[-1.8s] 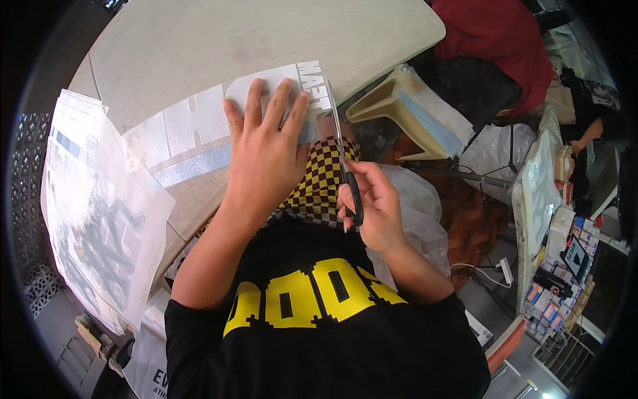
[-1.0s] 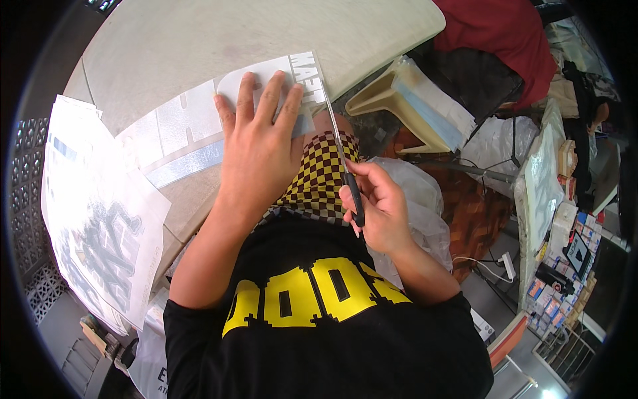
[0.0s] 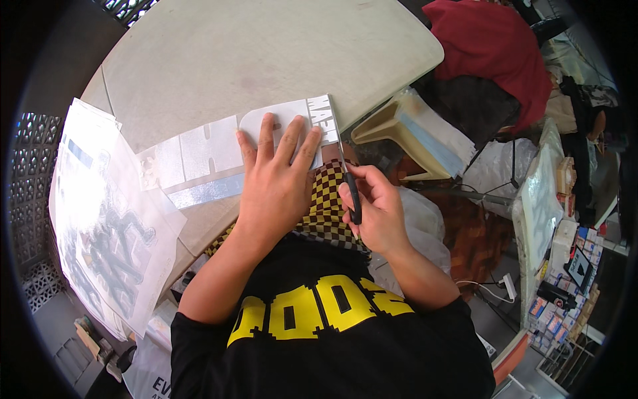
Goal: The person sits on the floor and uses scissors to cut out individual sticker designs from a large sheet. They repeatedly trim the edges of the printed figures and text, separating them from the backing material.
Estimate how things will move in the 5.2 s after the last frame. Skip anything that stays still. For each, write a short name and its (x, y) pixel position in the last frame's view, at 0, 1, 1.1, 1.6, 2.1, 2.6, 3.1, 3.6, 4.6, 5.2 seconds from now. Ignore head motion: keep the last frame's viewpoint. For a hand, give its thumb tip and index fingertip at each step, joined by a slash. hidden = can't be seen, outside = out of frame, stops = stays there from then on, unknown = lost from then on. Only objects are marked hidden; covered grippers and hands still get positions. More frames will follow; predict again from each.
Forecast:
black-handled scissors: (347, 170) (369, 152) (368, 156) (351, 195) (317, 233) (316, 231) (313, 225) (313, 226) (343, 143) (446, 167)
narrow lettered transfer sheet with blue stripe: (234, 156) (226, 174) (241, 165) (224, 196) (208, 190) (199, 191) (200, 195) (201, 196) (246, 282) (381, 142)
left hand: (298, 167)/(315, 130) (266, 175)/(254, 152) (274, 193)/(270, 167) (304, 180)/(309, 165) (274, 196)/(281, 181) (266, 194)/(275, 183) (269, 199)/(279, 186) (269, 201)/(278, 188) (227, 288)/(228, 292) (279, 203)/(305, 188)
right hand: (338, 187)/(338, 178) (366, 180)/(365, 155) (365, 185)/(365, 159) (347, 220)/(346, 195) (319, 258)/(314, 233) (314, 253)/(311, 230) (308, 251)/(309, 227) (310, 252)/(310, 228) (331, 169)/(325, 141) (430, 156)/(440, 154)

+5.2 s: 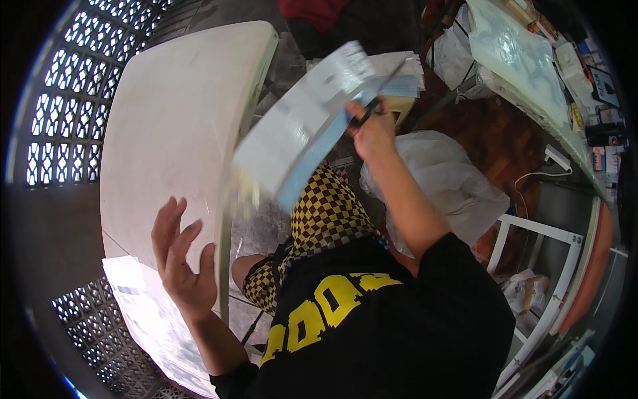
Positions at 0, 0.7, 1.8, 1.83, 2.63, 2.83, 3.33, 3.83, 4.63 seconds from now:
black-handled scissors: (377, 98) (411, 71) (193, 61) (191, 59) (268, 262) (264, 263) (265, 266) (251, 257) (249, 255)
narrow lettered transfer sheet with blue stripe: (301, 130) (370, 72) hidden hidden (335, 91) stops
large transfer sheet with printed figures: (159, 324) (164, 317) (149, 293) (148, 299) (157, 289) (161, 287) (160, 287) (163, 288) (164, 291)
left hand: (211, 247)/(206, 232) (189, 307)/(177, 302) (209, 256)/(195, 243) (206, 256)/(190, 243) (218, 265)/(212, 255) (223, 266)/(218, 257) (226, 265)/(219, 254) (231, 271)/(221, 259) (231, 281)/(223, 273)
right hand: (349, 103)/(364, 91) (396, 74)/(410, 73) (187, 95)/(199, 71) (183, 91)/(195, 63) (283, 282)/(276, 263) (275, 281)/(268, 264) (272, 283)/(268, 268) (262, 272)/(257, 262) (257, 269)/(255, 258)

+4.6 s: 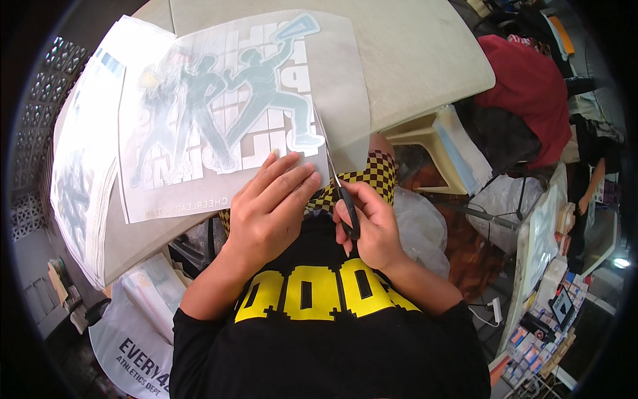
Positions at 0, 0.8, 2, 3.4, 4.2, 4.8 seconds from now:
black-handled scissors: (337, 182) (332, 181) (336, 140) (317, 131) (336, 145) (341, 161)
large transfer sheet with printed figures: (235, 116) (232, 122) (240, 144) (225, 150) (227, 148) (211, 158)
blank translucent film strip: hidden hidden hidden (378, 112) (370, 123) (362, 119)
left hand: (297, 187)/(313, 175) (299, 200)/(316, 187) (314, 240)/(334, 224) (254, 180)/(243, 136) (220, 167)/(224, 128) (312, 160)/(306, 118)
right hand: (340, 203)/(331, 189) (326, 192)/(322, 163) (335, 159)/(333, 136) (317, 144)/(305, 126) (336, 157)/(326, 143) (340, 185)/(340, 157)

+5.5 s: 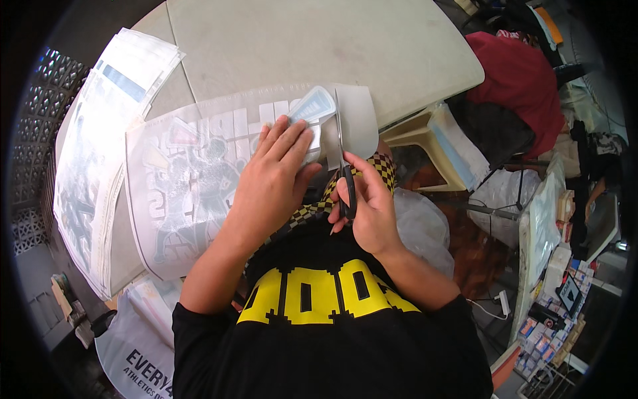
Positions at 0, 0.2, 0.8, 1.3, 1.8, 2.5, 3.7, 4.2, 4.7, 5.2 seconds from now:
black-handled scissors: (343, 163) (345, 162) (346, 167) (346, 157) (340, 146) (413, 148) (417, 187) (400, 184) (348, 207) (349, 209)
large transfer sheet with printed figures: (224, 175) (224, 175) (225, 173) (225, 175) (227, 166) (226, 168) (232, 62) (234, 86) (249, 98) (250, 99)
blank translucent film strip: (359, 122) (359, 121) (355, 125) (356, 119) (353, 111) (378, 146) hidden hidden hidden hidden
left hand: (310, 165)/(309, 132) (310, 165)/(308, 132) (309, 166)/(308, 134) (311, 171)/(313, 135) (309, 168)/(331, 137) (300, 164)/(317, 124) (274, 130)/(273, 108) (294, 167)/(300, 158) (308, 161)/(324, 154) unknown
right hand: (342, 184)/(342, 158) (341, 182)/(342, 158) (342, 186)/(343, 162) (341, 173)/(341, 151) (334, 161)/(335, 140) (392, 163)/(408, 149) (406, 199)/(419, 187) (390, 210)/(402, 181) (347, 232)/(347, 195) (345, 232)/(345, 196)

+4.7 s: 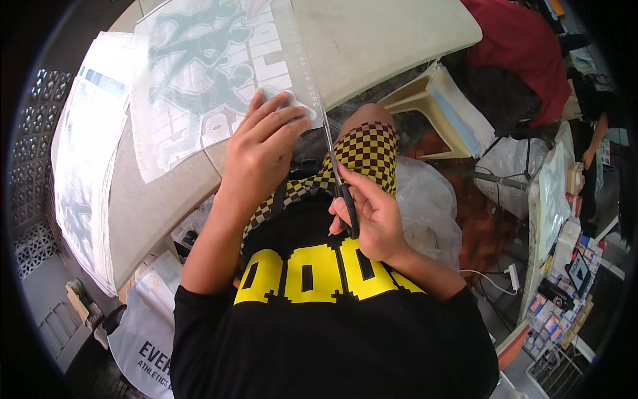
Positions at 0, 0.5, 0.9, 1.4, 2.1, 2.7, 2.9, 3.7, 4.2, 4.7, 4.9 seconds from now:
black-handled scissors: (337, 176) (338, 177) (338, 179) (336, 163) (340, 175) (337, 174) (336, 164) (335, 151) (332, 137) (330, 115) (339, 144)
large transfer sheet with printed figures: (219, 72) (220, 73) (221, 74) (221, 79) (218, 81) (218, 82) (220, 83) (219, 89) (219, 94) (219, 98) (221, 102)
right hand: (338, 203)/(336, 163) (334, 203)/(334, 164) (334, 204)/(333, 165) (331, 186)/(330, 153) (339, 201)/(335, 166) (331, 197)/(331, 164) (333, 188)/(331, 155) (328, 159)/(325, 135) (323, 131)/(320, 112) (326, 127)/(325, 107) (332, 162)/(333, 136)

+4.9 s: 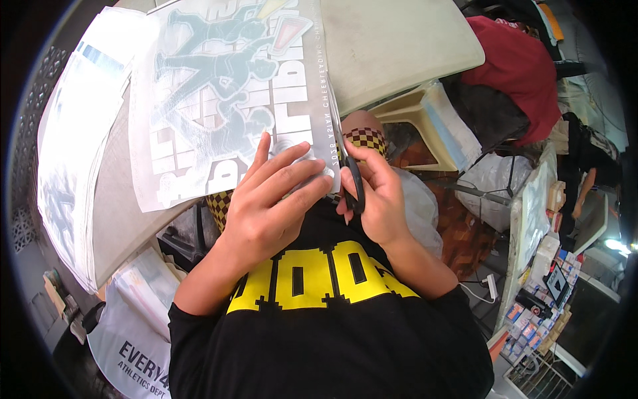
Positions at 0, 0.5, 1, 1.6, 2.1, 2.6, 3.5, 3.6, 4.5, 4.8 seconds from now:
black-handled scissors: (345, 152) (343, 166) (340, 173) (338, 142) (337, 112) (337, 92) (351, 35) (360, 37) (349, 175) (348, 177)
large transfer sheet with printed figures: (232, 96) (232, 100) (232, 100) (233, 103) (232, 107) (230, 111) (236, 106) (238, 100) (262, 56) (265, 59)
left hand: (306, 189)/(322, 180) (301, 186)/(321, 178) (302, 188)/(321, 180) (307, 211)/(324, 195) (310, 224)/(324, 209) (311, 240)/(325, 221) (293, 250)/(310, 239) (281, 248)/(298, 236) (304, 136)/(315, 109) (311, 127)/(325, 115)
right hand: (338, 169)/(338, 144) (336, 189)/(337, 158) (334, 192)/(334, 160) (333, 153)/(331, 128) (333, 119)/(330, 100) (332, 99)/(328, 87) (343, 29)/(340, 30) (352, 35)/(349, 34) (347, 202)/(347, 164) (345, 203)/(347, 164)

